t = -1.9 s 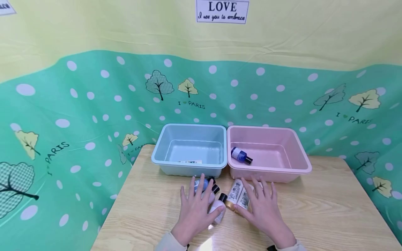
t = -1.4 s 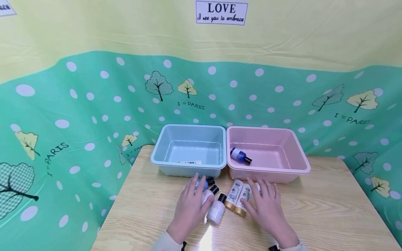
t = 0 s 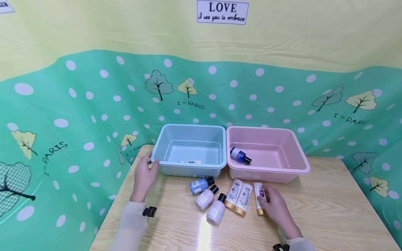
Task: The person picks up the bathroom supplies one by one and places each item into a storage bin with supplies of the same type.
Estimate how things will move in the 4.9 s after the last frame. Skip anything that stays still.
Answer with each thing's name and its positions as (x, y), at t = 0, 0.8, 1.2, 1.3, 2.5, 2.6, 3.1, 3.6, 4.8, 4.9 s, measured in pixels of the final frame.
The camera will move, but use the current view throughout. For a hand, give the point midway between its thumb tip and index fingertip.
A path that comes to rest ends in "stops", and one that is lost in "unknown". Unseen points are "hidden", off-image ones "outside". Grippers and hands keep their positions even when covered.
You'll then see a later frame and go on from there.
white tube with gold cap and purple label: (260, 199) (259, 199) (259, 199) (260, 199) (244, 170) (239, 159) (208, 131) (195, 135) (190, 154) (190, 154)
right hand: (260, 191) (258, 193) (259, 195) (259, 195) (243, 166) (237, 154) (205, 128) (192, 132) unknown

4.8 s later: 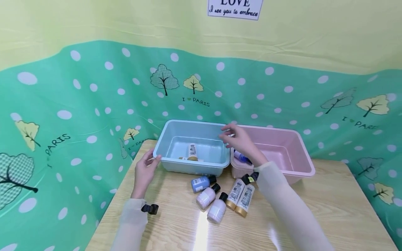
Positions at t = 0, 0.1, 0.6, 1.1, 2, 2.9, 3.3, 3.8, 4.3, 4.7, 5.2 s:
white tube with gold cap: (245, 199) (245, 199) (245, 199) (245, 199) (246, 200) (249, 203) (249, 203) (244, 194) (234, 165) (218, 137) (205, 127)

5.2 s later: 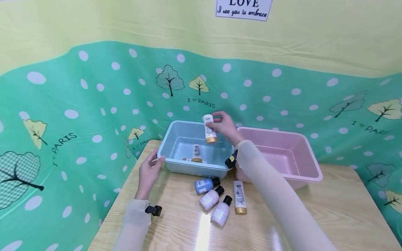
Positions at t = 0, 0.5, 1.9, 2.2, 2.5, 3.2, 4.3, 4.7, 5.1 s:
white tube with gold cap: (210, 128) (207, 135) (212, 158) stops
right hand: (207, 119) (208, 124) (243, 166) (245, 184) (243, 192) (239, 190) (236, 194) (237, 192) (237, 185)

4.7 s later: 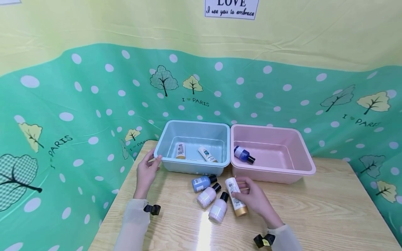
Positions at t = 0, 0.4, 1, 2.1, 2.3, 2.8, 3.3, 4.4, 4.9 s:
white tube with gold cap: (236, 197) (235, 189) (227, 155) (199, 130) (193, 153) stops
left hand: (154, 153) (154, 153) (154, 153) (154, 153) (154, 153) (154, 153) (154, 153) (171, 175) (185, 184)
right hand: (232, 188) (232, 181) (224, 146) (196, 123) (199, 123) (199, 122) (205, 124) (243, 136) (280, 149)

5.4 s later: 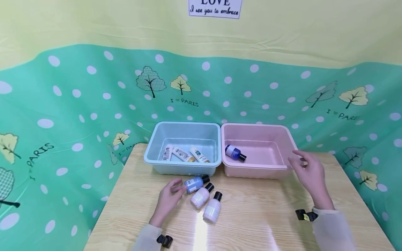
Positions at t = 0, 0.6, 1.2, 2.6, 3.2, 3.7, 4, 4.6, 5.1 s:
light blue bottle with black cap: (196, 183) (196, 183) (196, 184) (191, 158) (197, 125) (210, 124) (226, 124) (256, 130) (256, 146)
left hand: (181, 184) (185, 182) (186, 184) (178, 157) (185, 121) (199, 120) (215, 119) (247, 124) (253, 126)
right hand: (292, 155) (301, 160) stops

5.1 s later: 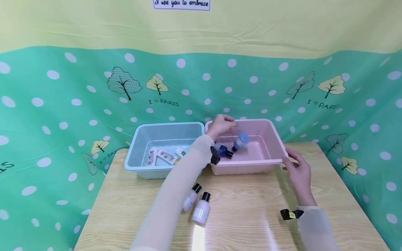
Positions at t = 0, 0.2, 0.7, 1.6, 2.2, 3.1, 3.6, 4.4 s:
light blue bottle with black cap: (241, 142) (253, 148) stops
pale pink bottle with black cap: (191, 199) (191, 199) (191, 199) (191, 199) (188, 199) (188, 198) (187, 201) (187, 185)
left hand: (236, 123) (234, 118) (204, 131) (173, 187) (177, 199) (181, 203) (177, 203) (174, 187)

